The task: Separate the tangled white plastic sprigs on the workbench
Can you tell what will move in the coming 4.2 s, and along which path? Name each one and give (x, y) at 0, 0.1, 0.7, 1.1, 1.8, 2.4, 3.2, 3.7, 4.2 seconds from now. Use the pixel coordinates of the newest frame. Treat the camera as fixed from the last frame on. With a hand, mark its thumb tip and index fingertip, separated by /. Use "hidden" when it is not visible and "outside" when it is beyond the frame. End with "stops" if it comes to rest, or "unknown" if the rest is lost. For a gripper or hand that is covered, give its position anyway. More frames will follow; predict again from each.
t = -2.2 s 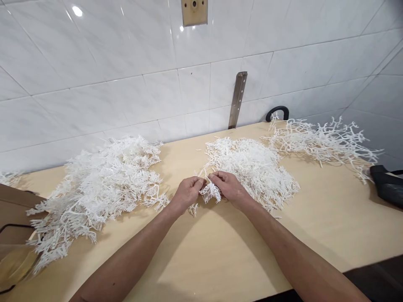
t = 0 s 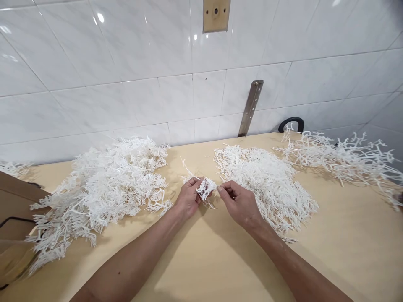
small tangled white plastic sprig bunch: (206, 189) (206, 189) (208, 192) (207, 193) (220, 198) (219, 200) (216, 193) (215, 190) (211, 190)
left hand: (208, 178)/(204, 184) (208, 179)/(204, 183) (209, 181)/(205, 187) (210, 185)/(206, 190) (220, 196)/(217, 193) (223, 194)/(217, 201) (223, 188)/(215, 199) (221, 188)/(212, 196) (214, 184)/(211, 194)
right hand: (219, 188)/(220, 194) (221, 187)/(221, 191) (221, 188)/(220, 190) (217, 189)/(218, 192) (226, 183)/(227, 187) (224, 186)/(226, 190) (225, 186)/(225, 190) (225, 188)/(224, 190) (222, 188)/(220, 193)

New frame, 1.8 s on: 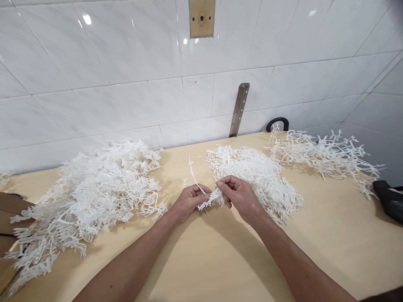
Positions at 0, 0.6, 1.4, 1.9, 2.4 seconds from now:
small tangled white plastic sprig bunch: (212, 198) (212, 200) (209, 193) (207, 190) (203, 191)
left hand: (212, 196)/(210, 193) (215, 193)/(210, 201) (215, 188)/(207, 199) (213, 188)/(205, 196) (206, 184)/(204, 195)
right hand: (218, 182)/(219, 187) (216, 186)/(219, 190) (216, 186)/(217, 189) (217, 188)/(217, 190) (214, 188)/(213, 193)

